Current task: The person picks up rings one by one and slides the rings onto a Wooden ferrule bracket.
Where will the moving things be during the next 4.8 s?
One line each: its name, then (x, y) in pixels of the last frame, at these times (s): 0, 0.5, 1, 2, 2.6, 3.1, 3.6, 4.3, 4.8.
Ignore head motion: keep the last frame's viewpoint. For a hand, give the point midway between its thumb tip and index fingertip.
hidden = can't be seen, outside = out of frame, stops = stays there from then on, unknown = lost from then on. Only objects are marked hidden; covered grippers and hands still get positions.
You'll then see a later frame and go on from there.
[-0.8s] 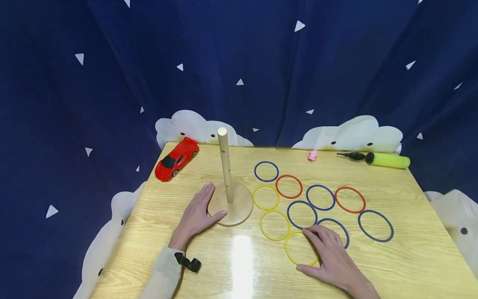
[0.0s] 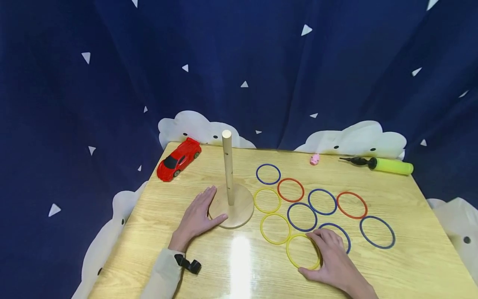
yellow plastic ring: (303, 252) (301, 254) (300, 246) (291, 169) (269, 141) (243, 130) (235, 146) (233, 181) (233, 197)
right hand: (304, 252) (301, 254) (301, 245) (293, 169) (271, 142) (247, 132) (238, 147) (236, 181) (235, 196)

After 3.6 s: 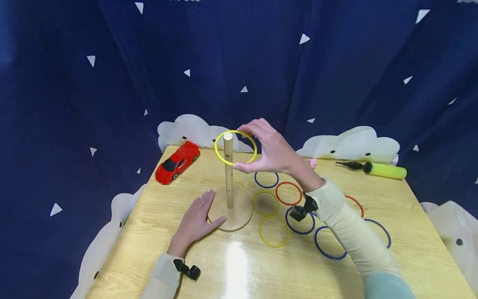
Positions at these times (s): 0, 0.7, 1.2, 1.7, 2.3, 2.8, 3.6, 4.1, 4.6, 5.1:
yellow plastic ring: (236, 149) (233, 183) (232, 199) stops
right hand: (239, 149) (235, 183) (234, 199) (233, 200) (232, 200) (250, 201) (321, 211) (346, 216) (370, 224) (373, 230)

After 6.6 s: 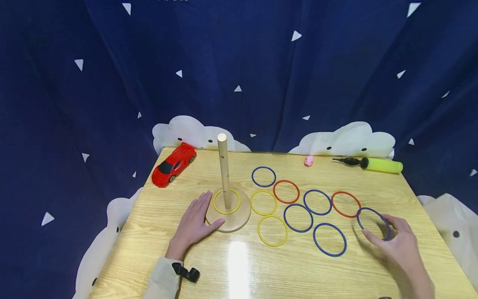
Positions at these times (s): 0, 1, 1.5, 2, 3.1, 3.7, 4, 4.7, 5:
blue plastic ring: (374, 225) (328, 192) (299, 168) (268, 145) (232, 147) (230, 175) (231, 191) (237, 206) (237, 207)
right hand: (375, 224) (329, 192) (301, 168) (270, 147) (234, 149) (233, 175) (234, 190) (238, 206) (239, 207)

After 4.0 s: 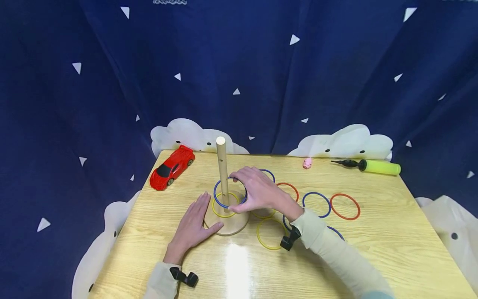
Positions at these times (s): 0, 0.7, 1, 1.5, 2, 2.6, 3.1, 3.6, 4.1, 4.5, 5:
blue plastic ring: (230, 194) (236, 209) stops
right hand: (232, 193) (237, 209) (238, 210) (254, 211) (283, 218) (319, 229) (333, 240) (330, 243) (331, 247) (330, 248) (333, 237)

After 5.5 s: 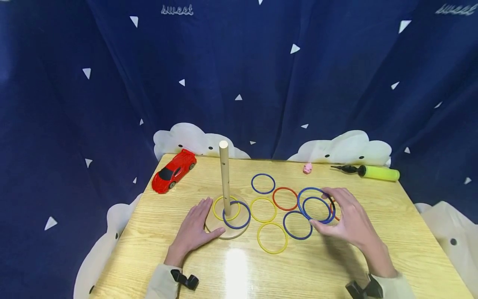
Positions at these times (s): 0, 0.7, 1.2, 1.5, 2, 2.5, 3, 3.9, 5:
blue plastic ring: (316, 206) (279, 161) (245, 145) (233, 152) (231, 186) (231, 201) stops
right hand: (318, 206) (282, 160) (248, 146) (237, 153) (234, 187) (234, 201) (235, 203) (274, 198) (336, 207)

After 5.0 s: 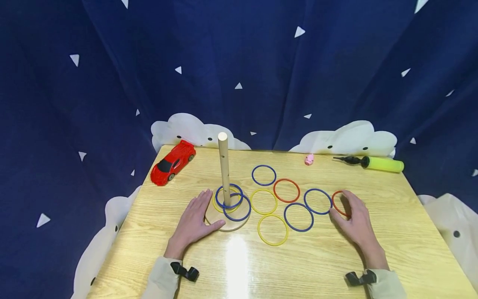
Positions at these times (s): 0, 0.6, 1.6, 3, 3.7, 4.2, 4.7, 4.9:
red plastic ring: (346, 203) (346, 204) (348, 209) (333, 199) (307, 169) (282, 141) (244, 139) (235, 142)
right hand: (339, 200) (348, 203) (347, 208) (333, 198) (306, 168) (281, 140) (243, 140) (235, 142)

